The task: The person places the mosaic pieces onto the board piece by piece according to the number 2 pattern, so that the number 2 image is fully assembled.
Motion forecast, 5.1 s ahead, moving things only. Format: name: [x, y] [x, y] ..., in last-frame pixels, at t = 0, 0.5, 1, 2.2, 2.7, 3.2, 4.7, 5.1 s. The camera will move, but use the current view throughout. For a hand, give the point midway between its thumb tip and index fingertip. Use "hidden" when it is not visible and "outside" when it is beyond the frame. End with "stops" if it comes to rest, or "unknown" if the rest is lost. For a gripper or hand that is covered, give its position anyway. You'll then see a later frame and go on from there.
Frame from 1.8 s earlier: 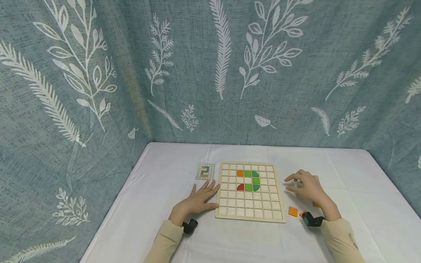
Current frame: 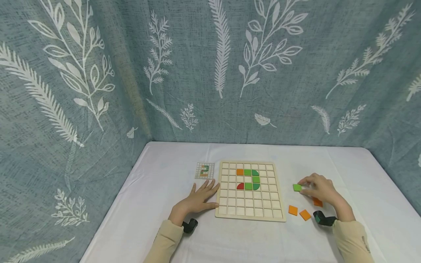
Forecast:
light green square tile: [297, 188] [291, 186] [282, 185] [258, 187] [250, 189] [243, 192] [240, 194] [240, 194]
right hand: [288, 187] [282, 184] [273, 184] [250, 185] [243, 188] [236, 191] [238, 191] [249, 189]

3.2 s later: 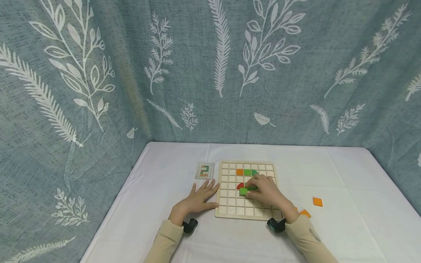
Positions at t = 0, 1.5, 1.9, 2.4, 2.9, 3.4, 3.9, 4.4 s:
right hand: [236, 190] [238, 190] [249, 189] [259, 190] [267, 193] [276, 197] [280, 204] [284, 208]

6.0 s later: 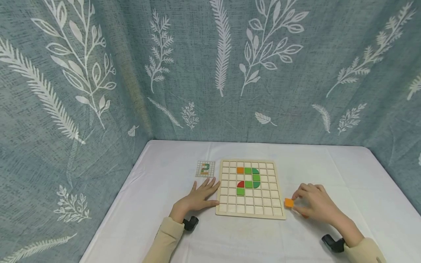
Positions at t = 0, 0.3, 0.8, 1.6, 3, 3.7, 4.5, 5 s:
orange square tile: [289, 203] [282, 201] [271, 202] [257, 201] [241, 199] stops
right hand: [282, 203] [275, 201] [263, 201] [250, 199] [235, 197] [235, 199] [245, 200] [254, 201]

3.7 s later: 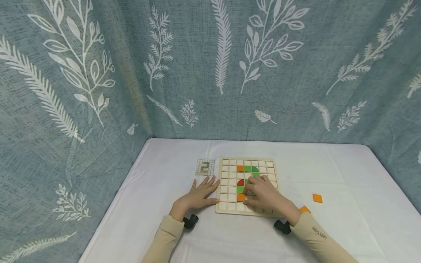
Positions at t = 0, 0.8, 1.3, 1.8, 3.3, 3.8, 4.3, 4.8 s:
orange square tile: [305, 210] [305, 210] hidden hidden [305, 210] [304, 209] [295, 206] [284, 204]
right hand: [235, 197] [245, 198] [254, 199] [263, 201] [293, 209] [295, 209] [286, 205] [276, 203]

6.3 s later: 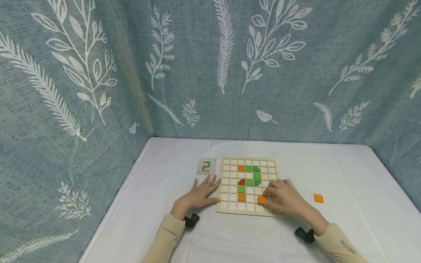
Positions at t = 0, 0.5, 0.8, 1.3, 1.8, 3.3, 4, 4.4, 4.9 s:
orange square tile: [262, 200] [255, 199] [252, 198] stops
right hand: [254, 199] [247, 198] [243, 197] [242, 196] [242, 196] [242, 196] [242, 197] [245, 196] [253, 195]

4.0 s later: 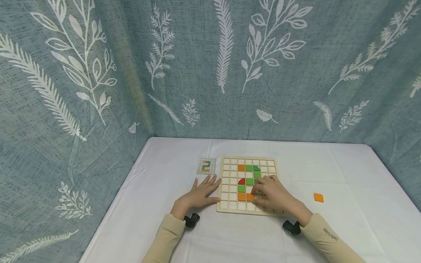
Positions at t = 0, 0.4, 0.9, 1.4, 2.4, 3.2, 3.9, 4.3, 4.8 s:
right hand: [243, 196] [245, 196] [253, 195] [264, 193] [286, 194] [301, 197] [309, 198] stops

